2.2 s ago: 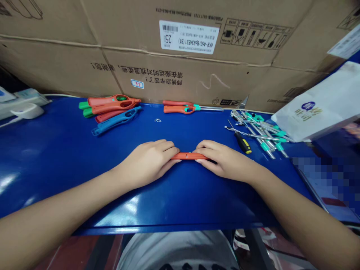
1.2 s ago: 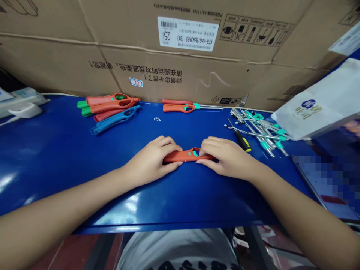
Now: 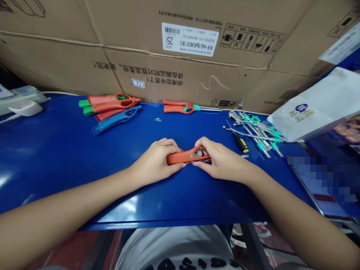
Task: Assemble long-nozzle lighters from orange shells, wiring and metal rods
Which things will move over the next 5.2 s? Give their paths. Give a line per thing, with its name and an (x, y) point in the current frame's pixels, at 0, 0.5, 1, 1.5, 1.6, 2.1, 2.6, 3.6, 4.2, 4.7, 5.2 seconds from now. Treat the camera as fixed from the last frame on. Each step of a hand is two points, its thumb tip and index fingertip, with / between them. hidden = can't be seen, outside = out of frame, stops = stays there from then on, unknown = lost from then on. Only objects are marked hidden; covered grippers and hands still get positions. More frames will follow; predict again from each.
orange lighter cover shell: (188, 155) (201, 145) (204, 142) stops
left hand: (184, 164)/(184, 159) (183, 163)/(182, 154) (184, 163)/(189, 156) (186, 164)/(192, 165) (186, 164)/(191, 165) (187, 165)/(191, 167) (183, 167)/(189, 170) (184, 165)/(188, 170) (181, 167)/(186, 171) (181, 169)/(187, 170) (172, 168)/(176, 167)
right hand: (197, 164)/(198, 154) (209, 136)/(210, 138) (209, 146)/(208, 146) (201, 164)/(201, 165) (203, 164)/(201, 165) (201, 163)/(198, 166) (203, 167)/(201, 172) (204, 168)/(201, 175) (204, 169)/(204, 176) (202, 169)/(202, 176) (193, 169)/(187, 170)

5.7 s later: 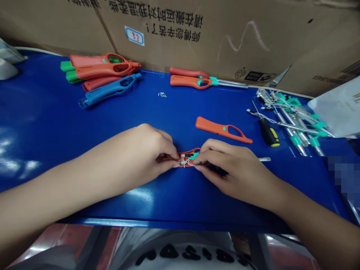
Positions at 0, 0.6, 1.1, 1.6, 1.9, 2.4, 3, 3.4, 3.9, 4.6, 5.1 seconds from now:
left hand: (175, 162)/(180, 167) (175, 162)/(178, 166) (184, 167)/(190, 168) (189, 164)/(192, 172) (188, 164)/(193, 171) (187, 165)/(192, 171) (186, 165)/(190, 171) (187, 164)/(189, 170) (187, 163)/(194, 170) stops
right hand: (201, 166)/(192, 166) (201, 163)/(196, 169) (202, 163)/(201, 162) (208, 165)/(205, 163) (209, 173)/(205, 174) (212, 173)/(202, 172) (212, 175)/(203, 176) (209, 174)/(205, 176) (208, 174)/(206, 182) (208, 174)/(208, 182) (213, 172)/(218, 184)

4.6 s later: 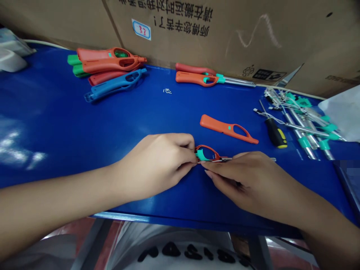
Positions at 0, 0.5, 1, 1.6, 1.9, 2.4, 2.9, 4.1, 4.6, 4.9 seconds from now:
orange lighter cover shell: (227, 129) (227, 129) (227, 129) (227, 129) (227, 129) (227, 129) (227, 129) (229, 131) (237, 133) (239, 131)
orange lighter body with wiring and metal rod: (200, 156) (199, 155) (200, 154) (202, 153) (201, 152) (201, 151) (200, 150) (197, 149) (204, 150) (205, 146)
left hand: (192, 162)/(196, 166) (193, 161)/(196, 166) (193, 159)/(201, 164) (193, 160)/(202, 165) (195, 159)/(204, 163) (198, 159)/(202, 160) (197, 152)/(203, 154) (170, 150)/(175, 143) (183, 155)/(186, 143) (185, 153)/(185, 140)
right hand: (212, 173)/(211, 181) (218, 171)/(222, 183) (217, 168)/(225, 186) (219, 166)/(223, 188) (218, 165)/(219, 183) (220, 162)/(218, 179) (226, 159)/(225, 175) (233, 139)/(235, 129) (237, 141)/(240, 133) (240, 138)/(242, 131)

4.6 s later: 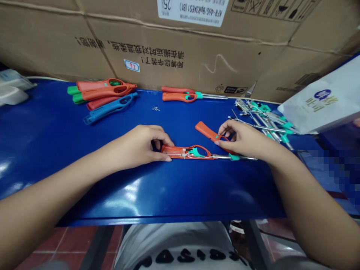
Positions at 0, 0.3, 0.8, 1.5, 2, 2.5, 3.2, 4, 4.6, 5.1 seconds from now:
orange lighter cover shell: (215, 137) (217, 136) (207, 132) (189, 138) (189, 141) (190, 140) (190, 145) stops
left hand: (172, 159)/(174, 149) (174, 157)/(174, 147) (183, 153)/(180, 122) (176, 146)/(178, 138) (178, 148)/(179, 141) (178, 148)/(180, 139) (175, 151)/(181, 143) (176, 151)/(179, 143) (173, 151)/(177, 144) (175, 152)/(176, 146)
right hand: (216, 144)/(218, 137) (219, 141)/(220, 135) (212, 126)/(214, 125) (214, 148)/(215, 143) (208, 149)/(218, 150) (211, 148)/(208, 139) (202, 153)/(195, 142) (200, 153)/(196, 144) (197, 153)/(194, 144) (194, 156)/(196, 146)

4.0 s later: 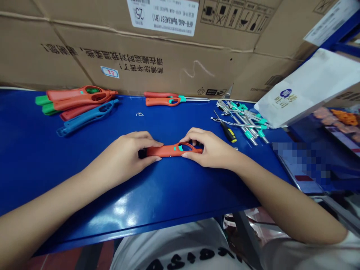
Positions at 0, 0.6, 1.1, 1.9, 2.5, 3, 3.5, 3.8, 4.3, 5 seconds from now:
orange lighter body with wiring and metal rod: (175, 155) (173, 155) (174, 156) (175, 153) (175, 150) (174, 148) (176, 153) (176, 158) (179, 154) (174, 140)
left hand: (162, 156)/(165, 148) (159, 157)/(163, 149) (161, 157)/(162, 151) (160, 158)/(161, 150) (161, 152)/(158, 149) (160, 151)/(159, 147) (164, 157)/(164, 152) (166, 163)/(165, 155) (164, 158)/(171, 142) (158, 150)/(171, 144)
right hand: (185, 156)/(181, 147) (183, 156)/(180, 147) (180, 159)/(182, 149) (184, 155)/(176, 146) (186, 153)/(181, 145) (192, 149)/(188, 145) (185, 155)/(182, 147) (183, 160)/(180, 150) (193, 147)/(184, 134) (186, 150)/(184, 139)

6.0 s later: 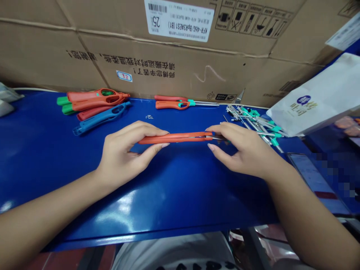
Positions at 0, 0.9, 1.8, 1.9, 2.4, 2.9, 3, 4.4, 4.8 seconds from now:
orange lighter cover shell: (175, 140) (174, 148) (181, 150) (183, 149) (202, 140) stops
orange lighter body with wiring and metal rod: (178, 135) (176, 153) (183, 160) (184, 161) (172, 157) (178, 162) (178, 163) (169, 167) (170, 168)
left hand: (167, 143)/(167, 138) (169, 152)/(172, 147) (178, 165)/(180, 151) (178, 166)/(179, 144) (166, 165)/(172, 146) (179, 166)/(185, 158) (180, 168)/(185, 161) (181, 170)/(187, 169) (183, 169)/(187, 168)
right hand: (213, 146)/(205, 136) (205, 152)/(200, 154) (190, 153)/(184, 153) (196, 146)/(190, 148) (206, 141)/(202, 138) (198, 160)/(199, 161) (198, 162)/(198, 162) (192, 169)/(196, 173) (195, 168)/(197, 173)

